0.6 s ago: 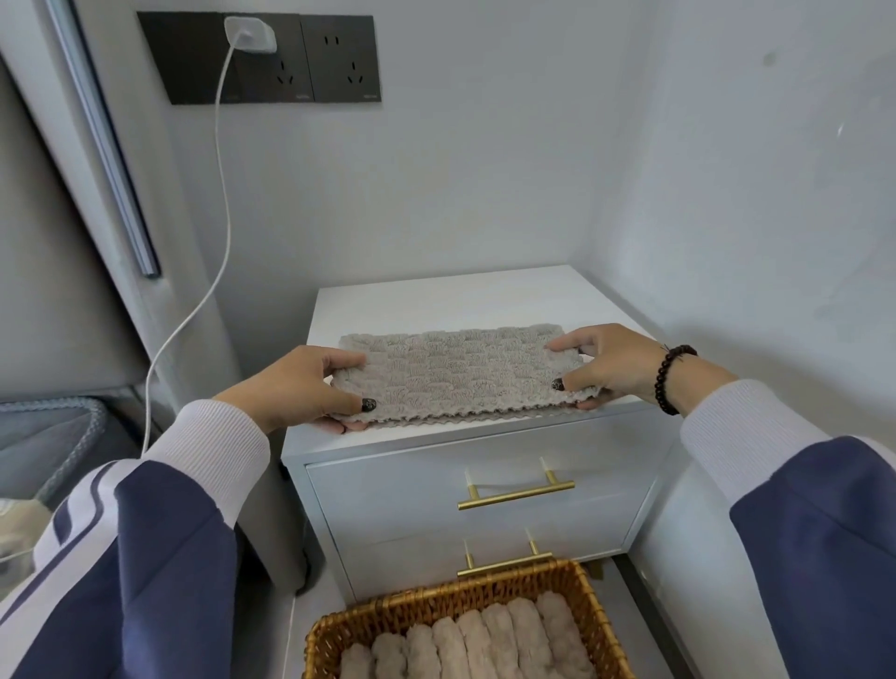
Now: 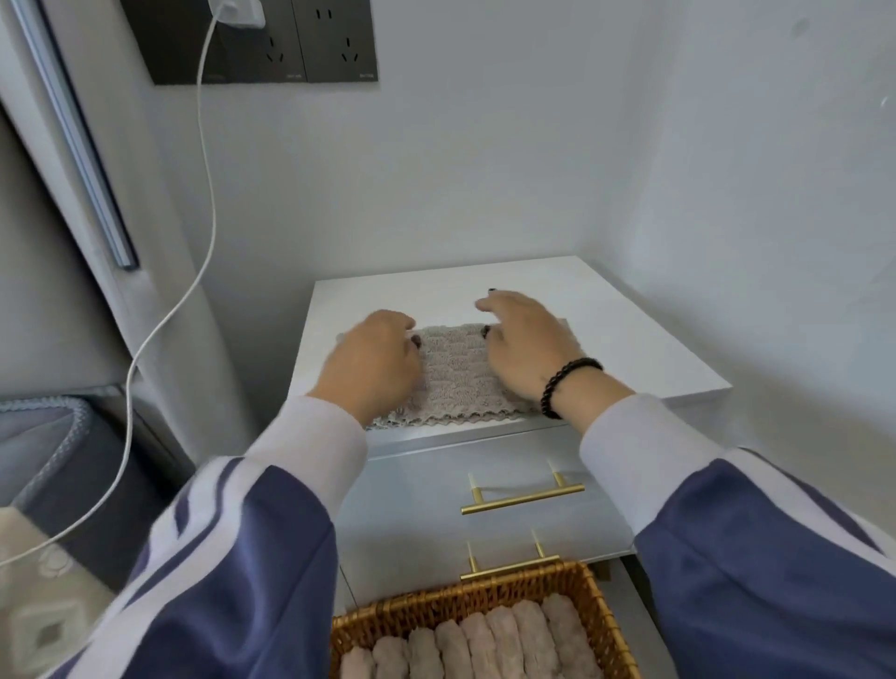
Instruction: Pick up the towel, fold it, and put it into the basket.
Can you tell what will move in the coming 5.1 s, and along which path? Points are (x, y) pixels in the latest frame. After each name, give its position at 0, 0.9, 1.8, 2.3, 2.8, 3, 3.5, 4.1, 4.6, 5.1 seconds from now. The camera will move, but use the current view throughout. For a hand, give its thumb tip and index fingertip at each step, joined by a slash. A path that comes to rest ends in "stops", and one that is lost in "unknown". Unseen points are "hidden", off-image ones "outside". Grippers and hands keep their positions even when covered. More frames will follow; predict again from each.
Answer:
gray textured towel: (456, 372) (459, 374) (513, 529) (539, 590) (482, 550) (461, 564) (472, 563) (525, 631) (558, 560) (702, 589)
left hand: (408, 337)/(413, 322) (367, 364)/(352, 325) (341, 517)/(362, 484) (455, 492)/(500, 513) (434, 444)/(504, 457) (464, 458)/(496, 493) (411, 496)/(452, 475) (435, 634)/(465, 580) (471, 562)/(486, 515) outside/(571, 507)
right hand: (493, 323)/(476, 296) (538, 345)/(544, 320) (687, 480)/(677, 441) (597, 451)/(660, 495) (469, 542)/(452, 455) (474, 599)/(443, 437) (481, 583)/(503, 480) (613, 597)/(543, 494) (614, 580)/(560, 521) outside/(698, 527)

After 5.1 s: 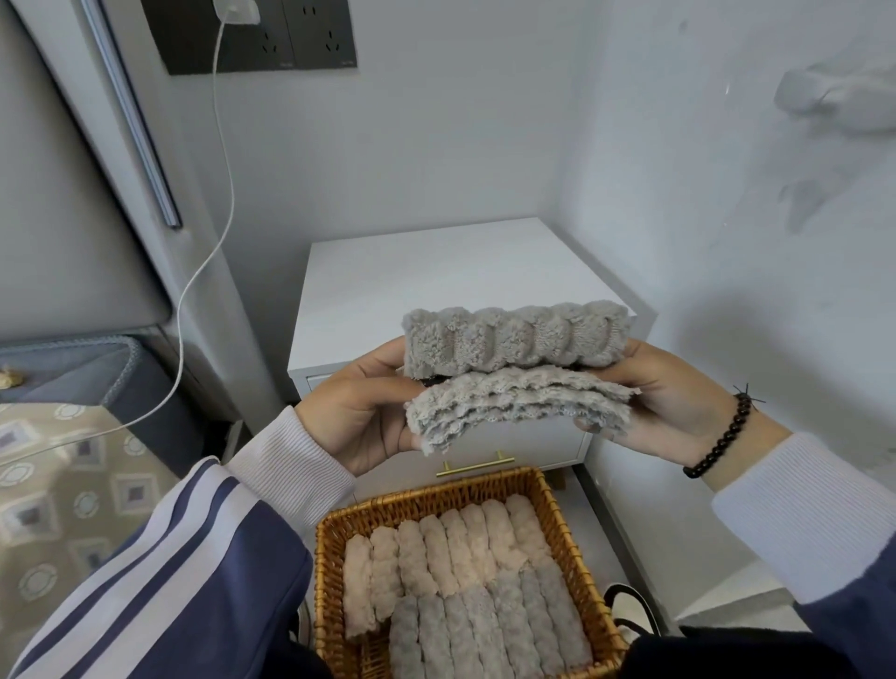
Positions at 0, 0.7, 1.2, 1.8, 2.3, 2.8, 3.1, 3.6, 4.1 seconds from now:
gray textured towel: (518, 374) (515, 438) (409, 520) (357, 609) (366, 653) (374, 663) (378, 669) (374, 673) (371, 668)
left hand: (442, 413)/(464, 349) (482, 459)/(478, 386) (376, 525)/(366, 479) (376, 574)/(353, 572) (381, 613)/(362, 621) (386, 634)/(374, 635) (389, 627)/(376, 627) (383, 611)/(375, 620) (391, 609)/(369, 616)
right hand: (598, 403)/(535, 359) (541, 459)/(541, 407) (420, 565)/(416, 524) (345, 647)/(372, 573) (345, 677)/(379, 636) outside/(383, 673) outside/(393, 649) outside/(390, 669) outside/(385, 672)

